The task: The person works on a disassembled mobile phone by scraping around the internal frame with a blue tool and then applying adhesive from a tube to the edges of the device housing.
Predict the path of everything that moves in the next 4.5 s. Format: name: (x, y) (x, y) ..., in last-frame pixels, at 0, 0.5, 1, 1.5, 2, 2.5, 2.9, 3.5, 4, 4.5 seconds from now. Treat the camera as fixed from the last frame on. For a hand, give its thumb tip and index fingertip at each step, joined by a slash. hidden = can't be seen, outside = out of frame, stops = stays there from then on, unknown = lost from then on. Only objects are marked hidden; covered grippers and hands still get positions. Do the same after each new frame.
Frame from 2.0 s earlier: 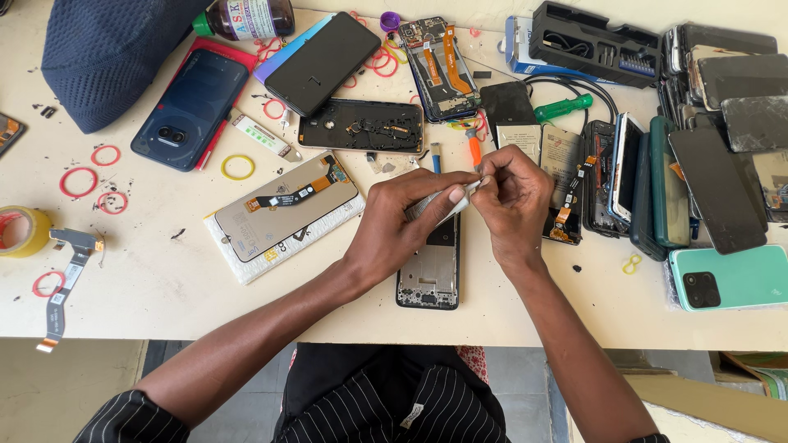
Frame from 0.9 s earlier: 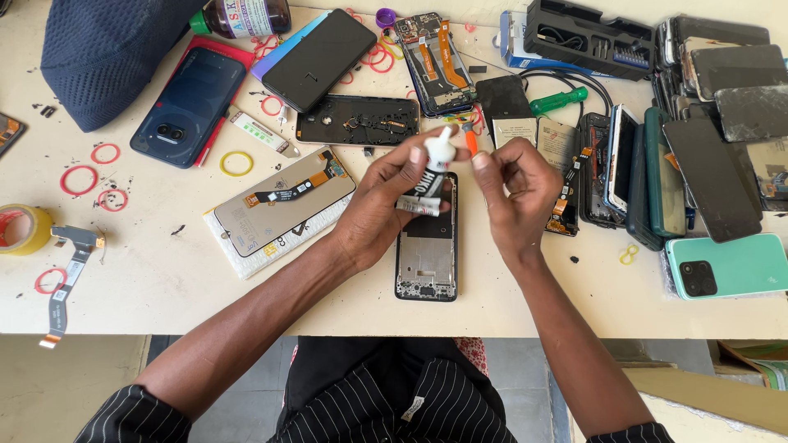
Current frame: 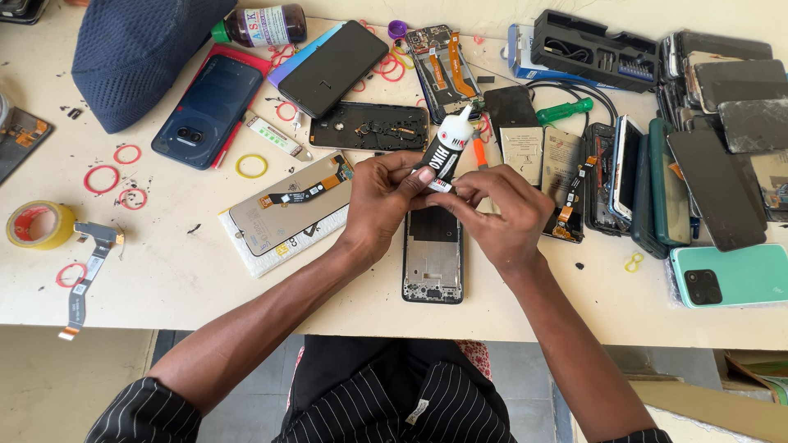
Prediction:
white and black adhesive tube: (446, 150) (395, 149) (295, 157) (378, 166) (409, 183) (421, 179) (419, 195) (417, 182) stops
small white tube cap with pin: (299, 121) (299, 121) (343, 120) (388, 120) (435, 120) (457, 143) (450, 157) (456, 155) (460, 161) (459, 163)
left hand: (433, 170)/(441, 162) (399, 168)/(394, 152) (297, 177)/(294, 149) (382, 190)/(364, 133) (421, 212)/(420, 123) (434, 202)/(449, 134) (441, 196)/(456, 176) (439, 181)/(449, 162) (439, 184)/(447, 167) (437, 188)/(447, 168)
right hand: (436, 195)/(453, 177) (439, 127)/(431, 111) (278, 127)/(275, 123) (374, 103)/(373, 90) (436, 127)/(434, 110) (464, 153)/(463, 140) (457, 154)/(454, 146) (463, 153)/(459, 145) (466, 159)/(462, 150) (463, 161)/(460, 154)

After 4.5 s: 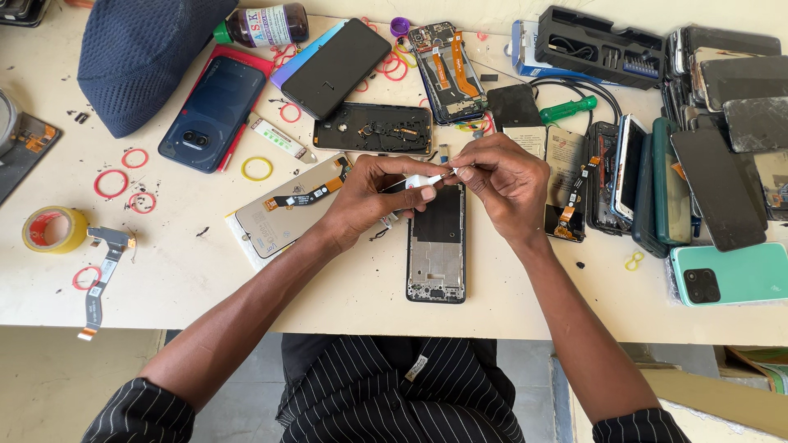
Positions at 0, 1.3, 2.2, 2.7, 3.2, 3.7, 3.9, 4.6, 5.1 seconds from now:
left hand: (433, 196)/(445, 175) (434, 198)/(439, 176) (438, 201)/(444, 184) (436, 203)/(438, 176) (439, 205)/(424, 186) (439, 208)/(414, 164) (443, 211)/(418, 153) (444, 202)/(420, 155) (437, 193)/(419, 162)
right hand: (460, 168)/(457, 161) (456, 170)/(445, 163) (459, 171)/(450, 168) (449, 175)/(445, 168) (446, 182)/(445, 171) (431, 184)/(435, 180) (447, 168)/(441, 175) (437, 171)/(442, 181) (450, 182)/(438, 170)

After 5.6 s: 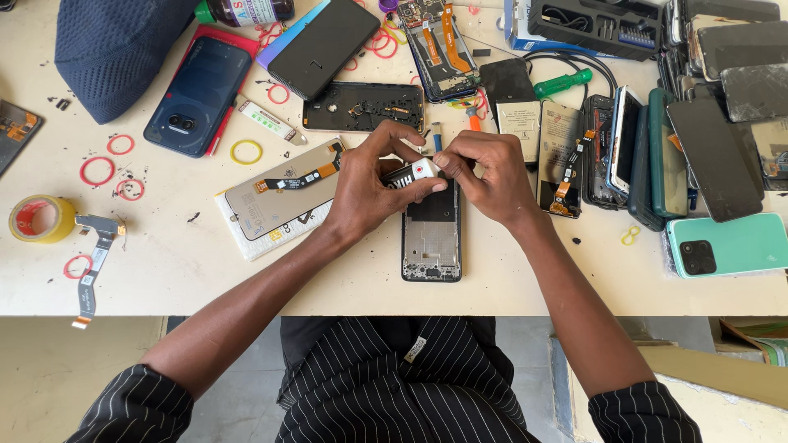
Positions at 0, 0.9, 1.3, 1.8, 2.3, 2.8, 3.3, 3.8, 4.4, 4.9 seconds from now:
white and black adhesive tube: (412, 174) (404, 169) (407, 175) (405, 172) (406, 170) (407, 166) (407, 167) (404, 165) (416, 146) (443, 133)
small white tube cap with pin: hidden hidden hidden (454, 151) (454, 149) (447, 147) (463, 132) (478, 118) hidden hidden
left hand: (441, 186)/(419, 143) (435, 182)/(415, 140) (439, 189)/(418, 141) (437, 183)/(415, 138) (439, 180)/(416, 139) (441, 177)/(416, 138) (437, 177)/(415, 138) (438, 175)/(414, 139) (409, 147)/(402, 93) (422, 165)/(430, 133)
right hand: (436, 156)/(448, 164) (445, 162)/(439, 150) (445, 166)/(442, 159) (447, 163)/(446, 149) (452, 152)/(454, 140) (451, 144)/(449, 135) (448, 150)/(446, 138) (475, 124)/(475, 115) (409, 197)/(419, 180) (431, 175)/(431, 161)

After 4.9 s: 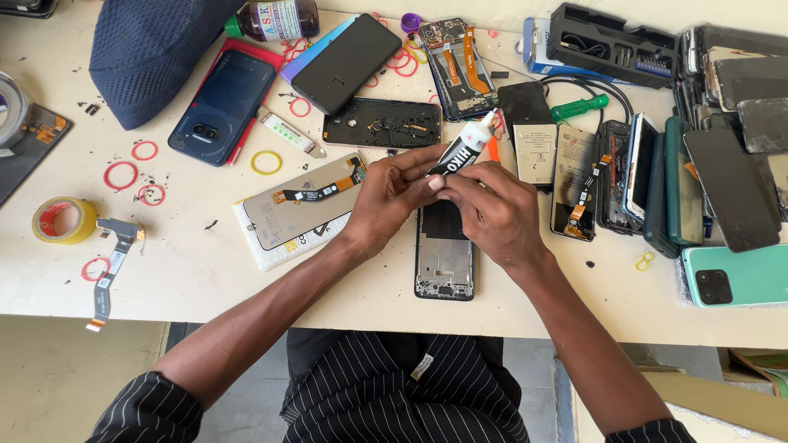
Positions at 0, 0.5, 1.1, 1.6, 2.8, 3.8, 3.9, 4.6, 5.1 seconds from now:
white and black adhesive tube: (462, 150) (481, 153) (487, 141) (495, 140) (512, 138) (480, 161) (477, 162) stops
open phone housing with black and silver interior: (446, 241) (446, 241) (449, 237) (444, 242) (467, 297) (441, 218) stops
left hand: (440, 179)/(448, 149) (428, 153)/(435, 150) (459, 228)/(452, 141) (451, 210)/(432, 128) (407, 131)/(510, 197) (395, 138)/(445, 146) stops
right hand: (448, 190)/(450, 176) (465, 169)/(470, 142) (499, 146)/(493, 120) (508, 145)/(505, 129) (529, 144)/(521, 122) (486, 169)/(488, 142) (481, 170)/(484, 143) stops

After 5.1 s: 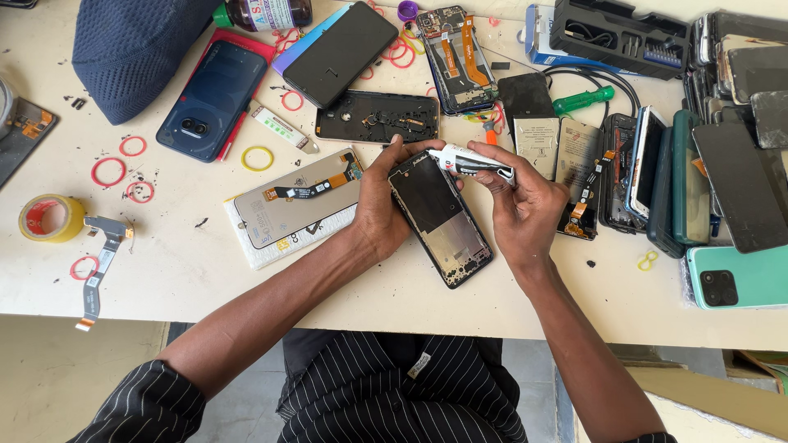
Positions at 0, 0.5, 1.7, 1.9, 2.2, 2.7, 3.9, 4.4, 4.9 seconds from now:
white and black adhesive tube: (472, 164) (474, 163) (470, 167) (478, 165) (515, 138) (525, 127) (464, 167) (437, 192) (438, 191)
open phone housing with black and silver interior: (441, 219) (441, 219) (441, 220) (440, 215) (443, 196) (469, 196) (440, 174) (444, 170) (445, 170)
left hand: (395, 136)/(443, 146) (395, 136)/(445, 146) (390, 133)/(444, 148) (383, 128)/(439, 142) (369, 130)/(424, 127) (391, 127)/(433, 156) (387, 119)/(448, 109) (378, 118)/(450, 113) (381, 116)/(454, 111)
right hand: (476, 171)/(481, 143) (479, 170)/(482, 143) (492, 175)/(483, 146) (495, 173)/(492, 147) (539, 141)/(523, 125) (559, 125)/(536, 107) (476, 177)/(472, 144) (451, 195)/(444, 167) (450, 195)/(444, 170)

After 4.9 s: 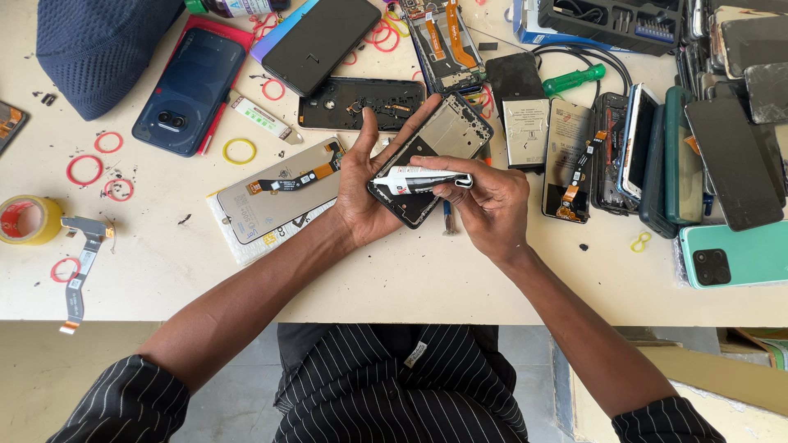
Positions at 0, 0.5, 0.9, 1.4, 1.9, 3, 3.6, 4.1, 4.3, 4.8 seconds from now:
white and black adhesive tube: (421, 181) (420, 183) (421, 183) (422, 183) (424, 181) (433, 173) (438, 169) (440, 168) stops
right hand: (434, 184)/(427, 158) (435, 186)/(429, 163) (439, 183)/(430, 160) (440, 185)/(431, 161) (447, 185)/(434, 160) (444, 178)/(442, 154) (449, 174)/(447, 150) (453, 172)/(449, 149) stops

